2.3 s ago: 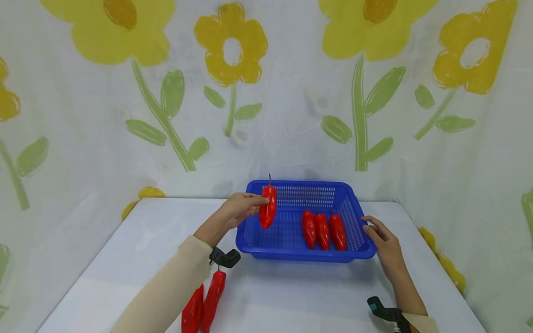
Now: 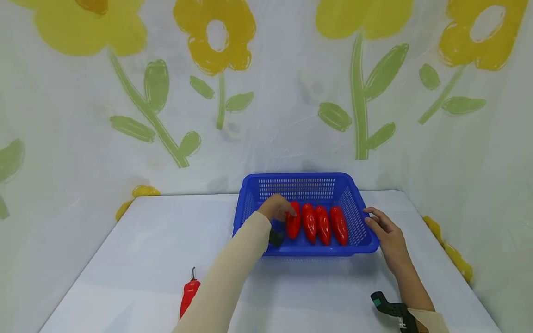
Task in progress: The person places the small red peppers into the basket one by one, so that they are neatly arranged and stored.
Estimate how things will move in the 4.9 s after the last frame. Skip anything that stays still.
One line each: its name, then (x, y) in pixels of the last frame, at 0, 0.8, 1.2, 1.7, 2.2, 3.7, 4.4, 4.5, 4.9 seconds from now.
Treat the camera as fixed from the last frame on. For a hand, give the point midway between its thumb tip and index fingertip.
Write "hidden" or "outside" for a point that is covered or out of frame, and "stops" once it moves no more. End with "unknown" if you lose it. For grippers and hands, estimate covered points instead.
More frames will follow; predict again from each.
small red pepper: (188, 300) (188, 300) (188, 300) (188, 300) (188, 300) (188, 300) (179, 323) (178, 318) (184, 304)
left hand: (289, 214) (287, 211) (287, 207) (282, 204) (261, 206) (179, 286) (182, 300) (181, 297) (185, 281)

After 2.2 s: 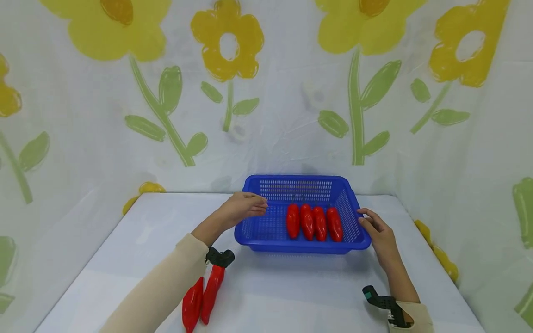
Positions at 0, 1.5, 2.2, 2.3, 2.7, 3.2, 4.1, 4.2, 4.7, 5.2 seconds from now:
small red pepper: (192, 304) (192, 304) (188, 301) (187, 297) (193, 284) (210, 266) (232, 233) (235, 227) (259, 202) (273, 191)
left hand: (263, 203) (184, 275) (187, 288) (186, 285) (190, 270) (205, 252) (226, 220) (229, 215) (253, 193) (266, 182)

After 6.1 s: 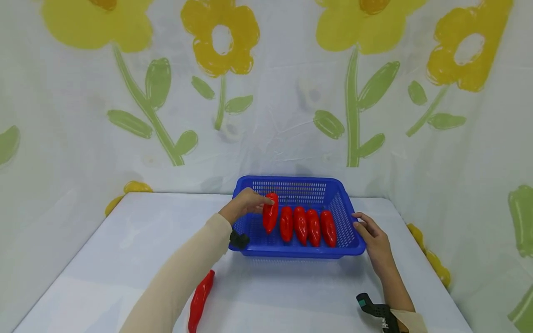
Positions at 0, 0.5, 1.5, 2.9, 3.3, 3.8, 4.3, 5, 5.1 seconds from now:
small red pepper: (271, 213) (270, 219) (277, 226) stops
left hand: (266, 202) (268, 208) (275, 218) (272, 208) (254, 213) (221, 224) (200, 257) (203, 288) (203, 289)

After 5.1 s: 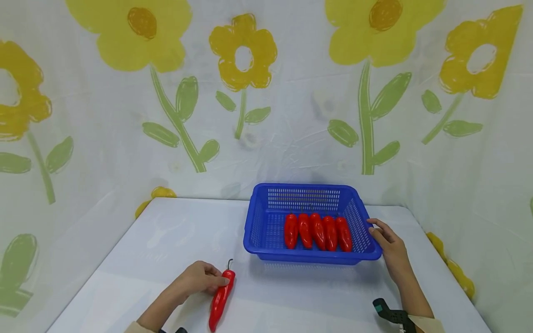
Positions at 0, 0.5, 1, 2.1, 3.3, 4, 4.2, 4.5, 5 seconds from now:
slender red pepper: (222, 298) (220, 283) (224, 257) (251, 219) (280, 218) (279, 228) (279, 229) (273, 232) (273, 232)
left hand: (221, 283) (219, 266) (221, 240) (249, 205) (276, 207) (275, 215) (274, 215) (275, 218) (272, 208)

